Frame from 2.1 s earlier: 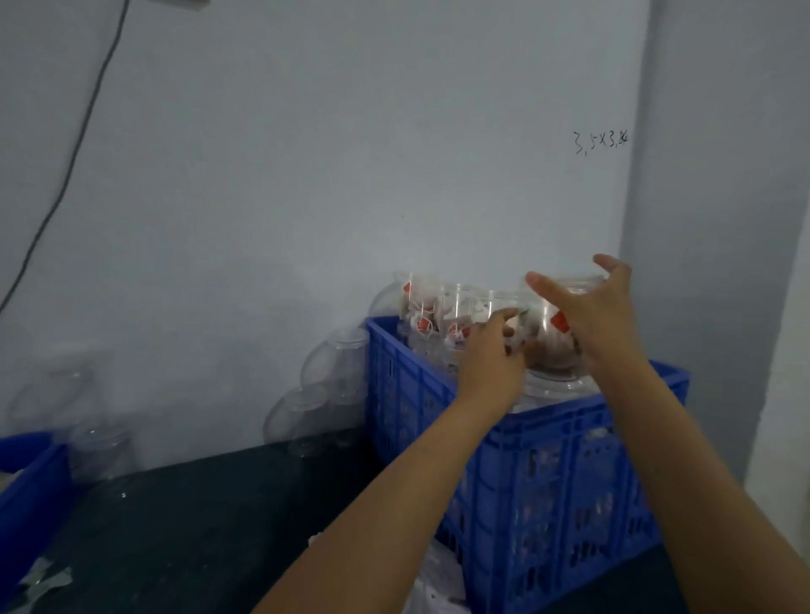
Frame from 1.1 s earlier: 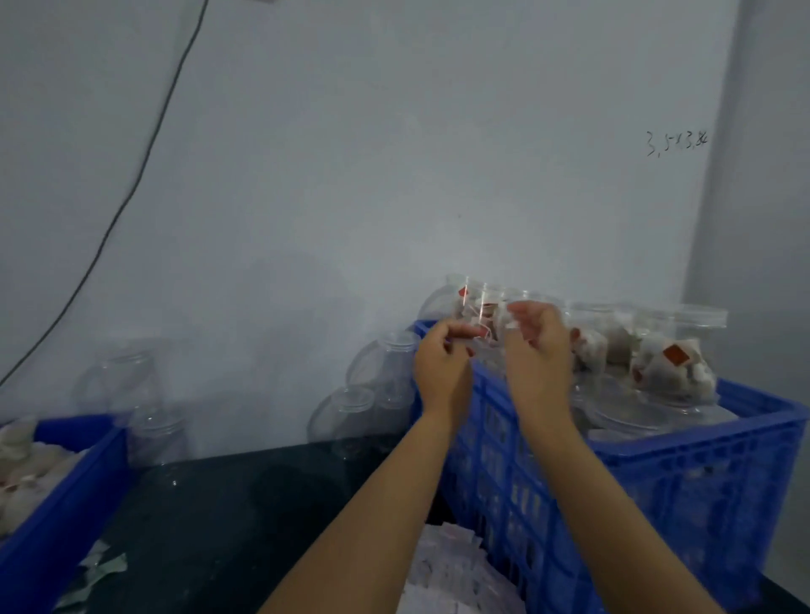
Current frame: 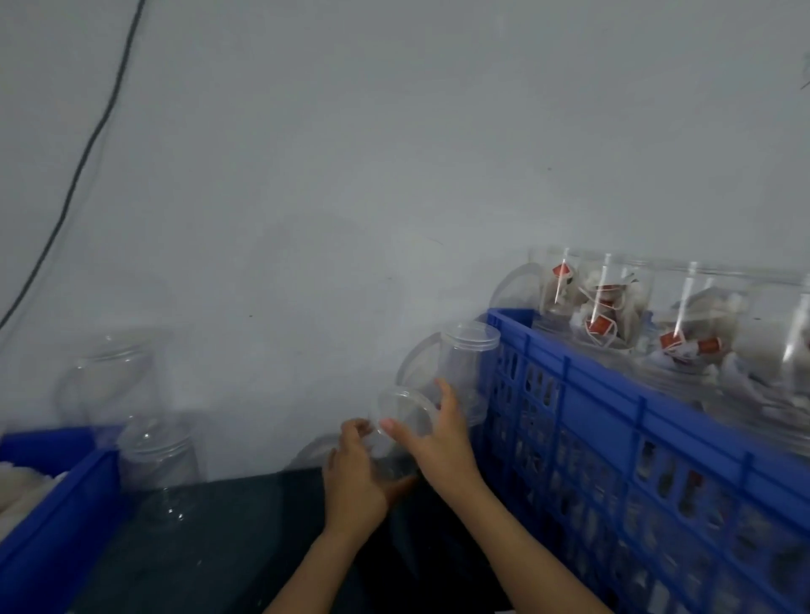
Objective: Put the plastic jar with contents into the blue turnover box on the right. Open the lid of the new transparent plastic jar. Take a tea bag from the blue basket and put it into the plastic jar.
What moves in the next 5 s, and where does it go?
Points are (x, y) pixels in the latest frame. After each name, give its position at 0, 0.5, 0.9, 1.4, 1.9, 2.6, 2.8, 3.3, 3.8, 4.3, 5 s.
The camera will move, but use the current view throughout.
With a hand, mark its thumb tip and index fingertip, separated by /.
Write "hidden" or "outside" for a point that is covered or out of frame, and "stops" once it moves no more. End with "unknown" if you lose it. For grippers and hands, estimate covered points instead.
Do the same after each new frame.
clear plastic jar: (396, 442) outside outside outside outside outside outside outside stops
round translucent jar lid: (405, 410) (376, 600) outside outside outside outside outside outside stops
left hand: (425, 474)/(375, 428) outside/(361, 588) outside outside outside outside outside outside/(67, 599) outside outside outside
right hand: (377, 422)/(428, 376) outside/(309, 528) outside/(288, 570) outside outside (373, 578)/(308, 566) (382, 598)/outside (361, 559)/(340, 520) outside outside outside

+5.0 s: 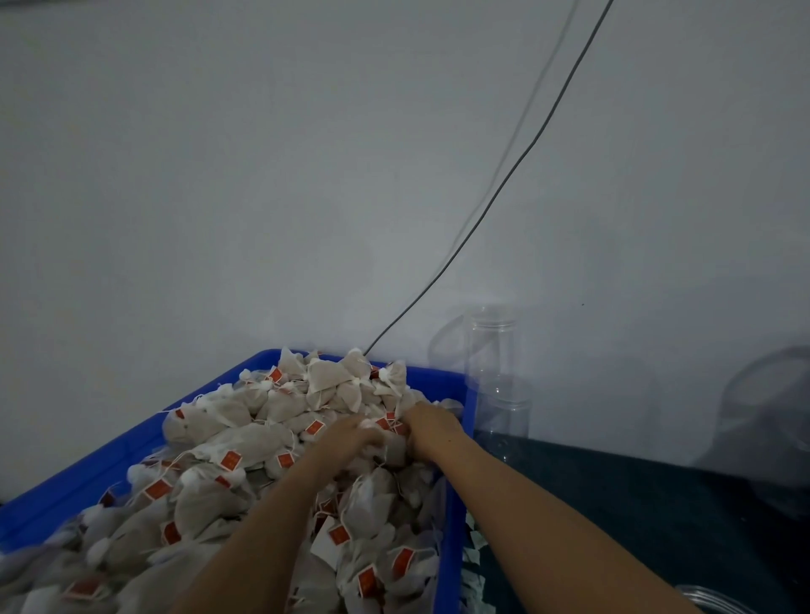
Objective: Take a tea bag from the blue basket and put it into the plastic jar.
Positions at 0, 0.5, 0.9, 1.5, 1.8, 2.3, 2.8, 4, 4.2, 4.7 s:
bunch of white tea bags with red tags: (395, 436) (436, 393) (513, 386) (755, 543) (714, 564) (702, 546) (690, 535) outside stops
bunch of white tea bags with red tags: (366, 434) (365, 395) (387, 395) (567, 468) (593, 506) (573, 508) (553, 505) (388, 427) (340, 450) (540, 433)
left hand: (384, 437)/(383, 440) (383, 396)/(381, 405) (387, 365)/(373, 373) (580, 424)/(554, 430) (610, 462)/(579, 474) (569, 465)/(551, 454) (543, 463)/(533, 458) (387, 406)/(392, 415) (356, 451)/(340, 460) (591, 413)/(569, 421)
right hand: (408, 435)/(408, 421) (450, 384)/(433, 383) (529, 378)/(527, 374) outside (785, 579)/(767, 578) (769, 546)/(768, 555) (744, 533)/(749, 541) (459, 491)/(443, 460) (486, 497)/(465, 478) (617, 428)/(589, 427)

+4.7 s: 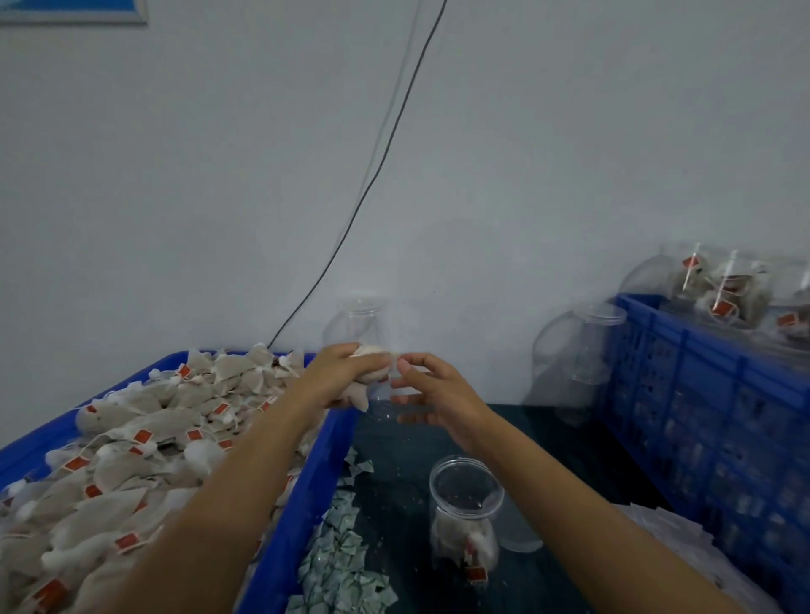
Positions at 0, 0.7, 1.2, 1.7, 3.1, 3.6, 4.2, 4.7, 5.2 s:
bunch of white tea bags with red tags: (364, 375) (421, 426) (419, 425) (446, 433) (452, 511) (456, 522) stops
single white tea bag: hidden (473, 410) (497, 457) (501, 518) (501, 518) (501, 518) (501, 518) (501, 518) (516, 521)
small green desiccant packet: hidden hidden hidden hidden hidden hidden (359, 544) (448, 452) hidden
left hand: (390, 357)/(384, 365) (435, 432)/(435, 414) (424, 400)/(424, 403) (450, 404)/(445, 412) (441, 454)/(443, 457) (391, 468)/(411, 457) (352, 535)/(356, 529) (444, 446)/(443, 448) (470, 482)/(440, 442)
right hand: (396, 361)/(391, 366) (467, 386)/(470, 408) (487, 435)/(488, 448) (467, 456)/(468, 465) (467, 469)/(452, 436) (466, 475)/(432, 479) (535, 471)/(504, 467) (597, 487)/(561, 472) (576, 538)/(583, 510)

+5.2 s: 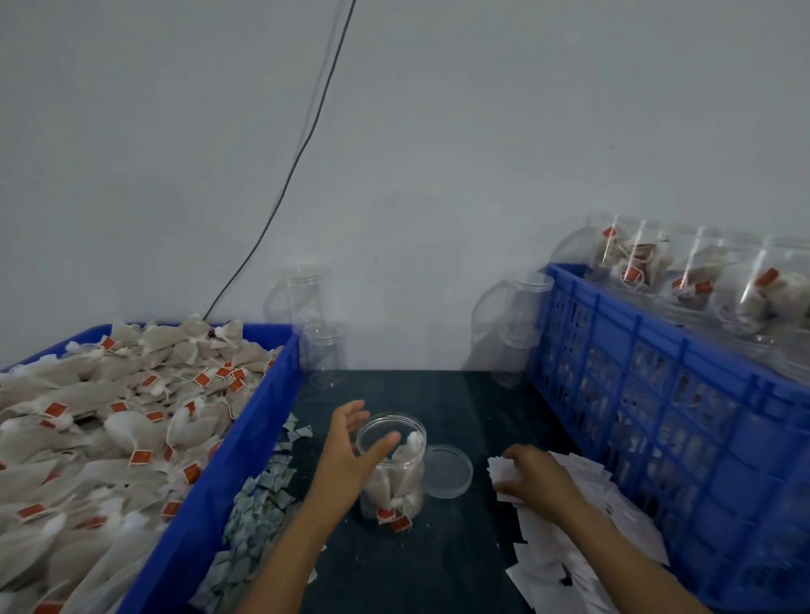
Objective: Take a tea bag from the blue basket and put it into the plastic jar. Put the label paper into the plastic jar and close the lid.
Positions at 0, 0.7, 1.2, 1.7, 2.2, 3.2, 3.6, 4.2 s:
clear plastic jar: (392, 472) (396, 463) (389, 462) (394, 461) (397, 465) (402, 456) (403, 455) (409, 470)
round translucent jar lid: (444, 471) (444, 471) (444, 471) (444, 471) (444, 471) (445, 467) (448, 446) (423, 437)
bunch of white tea bags with red tags: (391, 501) (394, 487) (388, 487) (391, 487) (392, 489) (392, 478) (392, 479) (401, 485)
single white tea bag: (409, 457) (402, 452) (387, 452) (391, 452) (393, 449) (397, 442) (401, 443) hidden
white label paper: (508, 471) (511, 459) (492, 416) (517, 463) (398, 452) (404, 455) (407, 456) hidden
left hand: (393, 436)/(368, 402) (419, 508)/(378, 453) (412, 502)/(369, 447) (418, 503)/(371, 446) (427, 505)/(380, 441) (423, 504)/(378, 434) (425, 505)/(378, 431) (433, 511)/(394, 426)
right hand: (494, 483)/(504, 458) (520, 453)/(516, 460) (506, 415)/(508, 417) (532, 459)/(524, 465) (403, 438)/(403, 438) (415, 492)/(451, 418) (418, 480)/(448, 386) (399, 446)/(400, 389)

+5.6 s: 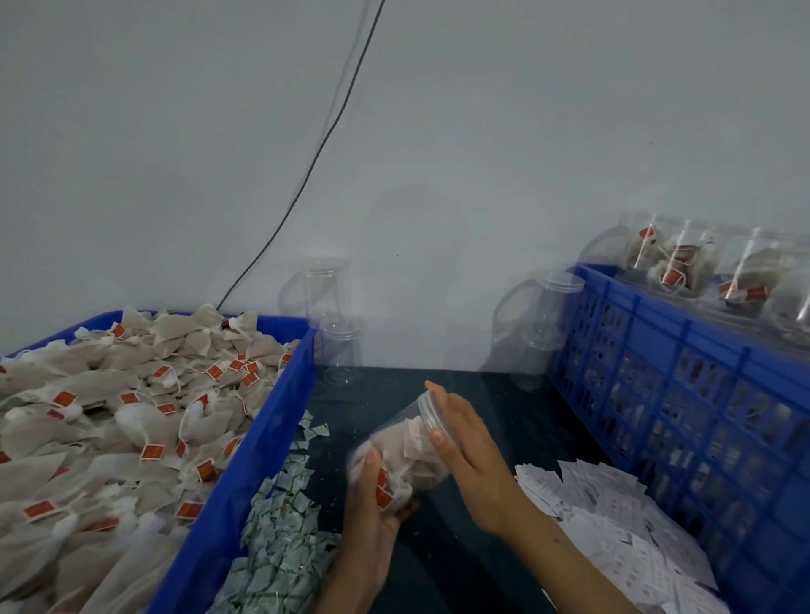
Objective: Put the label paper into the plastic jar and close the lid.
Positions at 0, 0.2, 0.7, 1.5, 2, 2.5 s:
clear plastic jar: (399, 456) (410, 455) (408, 447) (802, 285) outside outside
round translucent jar lid: (438, 424) (444, 419) (430, 404) outside outside outside
bunch of white tea bags with red tags: (381, 477) (392, 481) (391, 477) (783, 324) outside outside
bunch of white tea bags with red tags: (392, 447) (401, 452) (400, 449) (802, 297) outside outside
white label paper: (416, 438) (417, 439) (409, 430) (783, 263) outside outside
left hand: (382, 447)/(396, 437) (381, 444)/(414, 445) (368, 436)/(412, 435) (721, 302)/(731, 277) outside outside
right hand: (430, 427)/(427, 381) (427, 428)/(427, 383) (424, 437)/(451, 385) (763, 312)/outside outside outside

